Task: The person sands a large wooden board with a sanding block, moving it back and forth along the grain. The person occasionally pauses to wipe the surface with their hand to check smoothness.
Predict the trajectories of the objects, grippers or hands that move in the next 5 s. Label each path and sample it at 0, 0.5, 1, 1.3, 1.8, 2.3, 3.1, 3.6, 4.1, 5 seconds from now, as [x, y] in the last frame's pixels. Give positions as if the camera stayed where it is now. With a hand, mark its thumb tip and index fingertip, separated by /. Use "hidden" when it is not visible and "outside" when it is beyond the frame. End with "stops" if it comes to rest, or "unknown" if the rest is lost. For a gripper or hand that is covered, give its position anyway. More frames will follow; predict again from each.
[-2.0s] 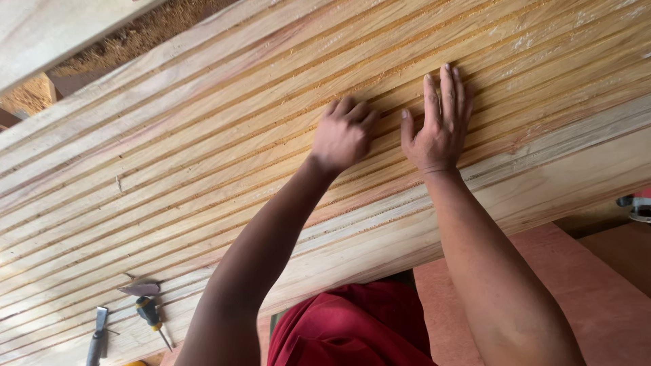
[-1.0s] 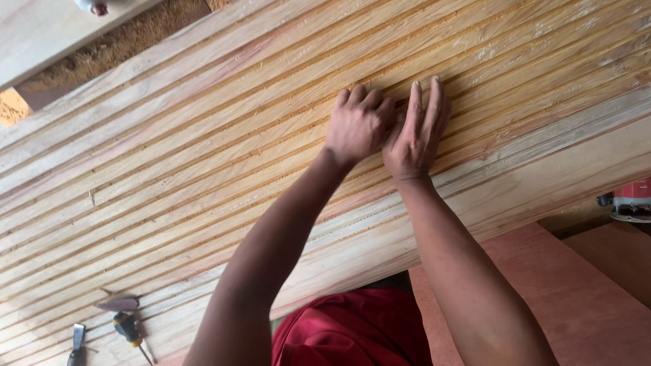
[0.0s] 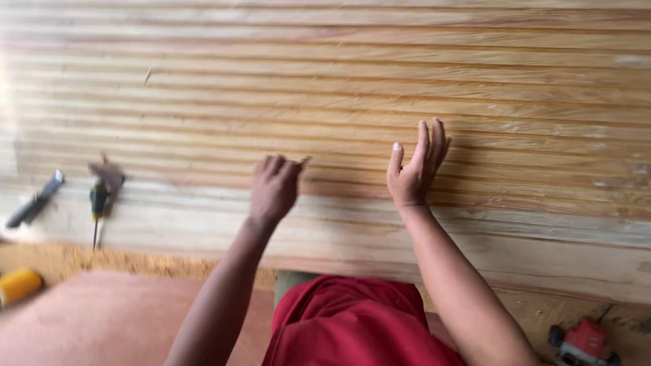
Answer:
small dark red sanding block: [303, 163] [355, 172] [344, 146] [322, 144] [307, 139] [353, 139] [303, 108] [278, 106] [218, 109] [208, 102]
left hand: [299, 169]/[298, 170] [324, 189]/[314, 161] [207, 140]/[178, 131] [208, 140]/[176, 133] [213, 142]/[179, 133] [203, 138]/[177, 131] [206, 139]/[175, 131] [211, 143]/[178, 134] [216, 145]/[184, 137] [213, 138]/[180, 130]
right hand: [398, 144]/[423, 122] [371, 169]/[372, 169] [365, 151]/[349, 142] [326, 145]/[320, 139] [310, 140]/[301, 138] [363, 138]/[358, 137] [304, 105]/[308, 112] [284, 106]/[280, 107] [222, 103]/[222, 105] [206, 93]/[211, 97]

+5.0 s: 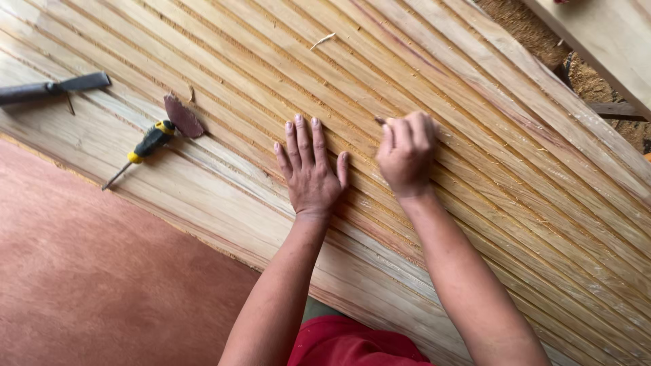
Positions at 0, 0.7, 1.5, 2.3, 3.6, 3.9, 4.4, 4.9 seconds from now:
small dark red sanding block: [382, 122] [323, 78] [441, 168] [531, 211] hidden hidden outside [608, 285]
left hand: [344, 148]/[311, 116] [344, 147]/[312, 114] [395, 177]/[404, 144] [500, 224]/[516, 220] [481, 208]/[497, 204] [551, 260]/[572, 257] outside outside
right hand: [384, 108]/[385, 115] [338, 81]/[334, 84] [525, 283]/[557, 292] [525, 309]/[549, 328] [525, 311]/[551, 329] [528, 311]/[553, 331] [594, 314]/[613, 310] [598, 280]/[609, 280]

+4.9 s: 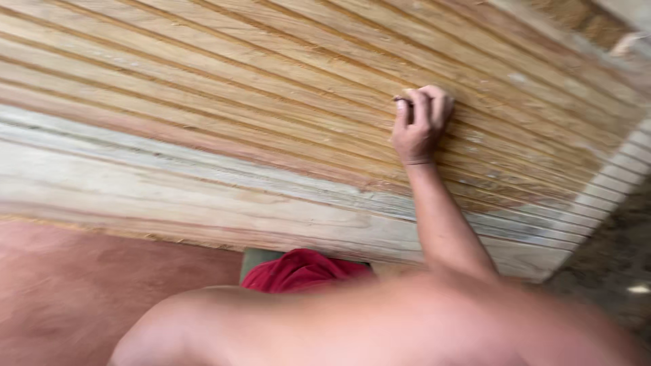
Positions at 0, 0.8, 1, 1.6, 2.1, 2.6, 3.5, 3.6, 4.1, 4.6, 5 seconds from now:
small dark red sanding block: [403, 100] [479, 133] [420, 112] [438, 123] [403, 105] [362, 88] [382, 95] [340, 79] [317, 73] [341, 89] [303, 73]
left hand: outside [226, 46]/[173, 39] [228, 47]/[179, 49] [225, 52]/[166, 45] [324, 104]/[272, 97] [326, 104]/[276, 95] [326, 102]/[274, 94] [327, 106]/[274, 97] [329, 107]/[278, 98] [217, 75]/[165, 63] [162, 58]/[132, 31]
right hand: [401, 102]/[408, 96] [476, 127]/[478, 130] [422, 108]/[421, 112] [440, 118]/[436, 120] [404, 105]/[401, 109] [368, 92]/[364, 94] [385, 88]/[383, 94] [351, 79]/[350, 82] [324, 71]/[326, 73] [346, 84]/[344, 80] [309, 67]/[301, 61]

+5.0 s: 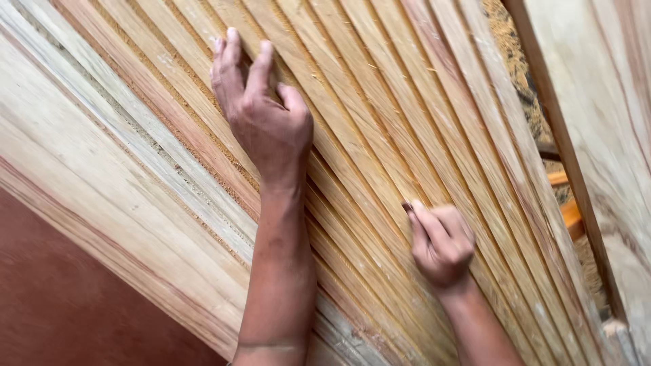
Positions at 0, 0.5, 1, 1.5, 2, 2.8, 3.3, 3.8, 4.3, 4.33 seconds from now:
small dark red sanding block: [409, 208] [367, 150] [363, 134] [337, 100] [321, 89] [321, 84] [335, 92] [299, 48] [340, 98] [354, 119]
left hand: [274, 92]/[269, 52] [283, 81]/[276, 54] [328, 135]/[285, 80] [322, 153]/[284, 101] [325, 152]/[285, 99] [325, 152]/[286, 98] [325, 151]/[285, 95] [323, 157]/[287, 104] [329, 152]/[288, 97] [329, 153]/[289, 100]
right hand: [410, 202]/[411, 194] [373, 148]/[372, 142] [362, 142]/[364, 140] [336, 111]/[340, 111] [325, 86]/[326, 88] [319, 81]/[321, 85] [332, 87]/[339, 92] [301, 46]/[306, 51] [342, 98]/[348, 101] [355, 119]/[361, 122]

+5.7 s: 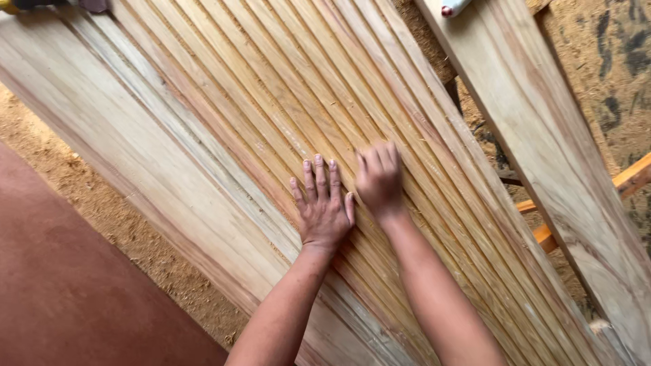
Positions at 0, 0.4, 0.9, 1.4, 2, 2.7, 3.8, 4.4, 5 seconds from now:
small dark red sanding block: [358, 151] [375, 179] [367, 170] [368, 174] [375, 184] [388, 203] [467, 300] [471, 308] [493, 333]
left hand: [351, 192]/[331, 160] [351, 192]/[330, 161] [349, 193]/[327, 161] [347, 191]/[326, 160] [346, 188]/[325, 156] [349, 190]/[328, 157] [352, 193]/[329, 160] [347, 195]/[325, 164] [408, 254]/[392, 228]
right hand: [363, 158]/[367, 161] [382, 185]/[386, 190] [369, 183]/[371, 184] [375, 180]/[372, 186] [381, 186]/[381, 194] [398, 206]/[395, 212] [471, 317]/[473, 321] [464, 310]/[485, 306] [498, 330]/[496, 333]

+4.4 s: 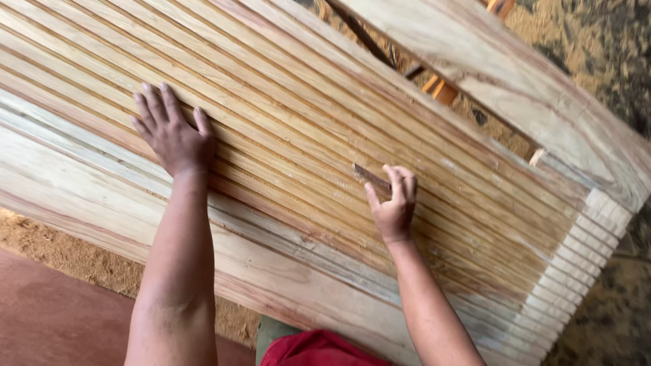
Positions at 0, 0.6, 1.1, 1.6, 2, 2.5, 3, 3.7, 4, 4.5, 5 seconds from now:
small dark red sanding block: [372, 179] [414, 199] [444, 215] [418, 202] [411, 198] [402, 184] [440, 196] [426, 193] [382, 169] [366, 155] [363, 157]
left hand: [199, 114]/[163, 91] [299, 155]/[267, 133] [302, 154]/[269, 130] [302, 155]/[268, 132] [303, 157]/[270, 135] [302, 151]/[270, 128] [302, 154]/[268, 132] stops
right hand: [368, 184]/[384, 171] [417, 195]/[416, 198] [453, 212]/[451, 216] [416, 199]/[416, 204] [409, 198]/[409, 204] [405, 185]/[402, 190] [444, 195]/[443, 196] [430, 186]/[426, 195] [392, 170]/[389, 181] [373, 160]/[371, 167] [373, 161]/[369, 169]

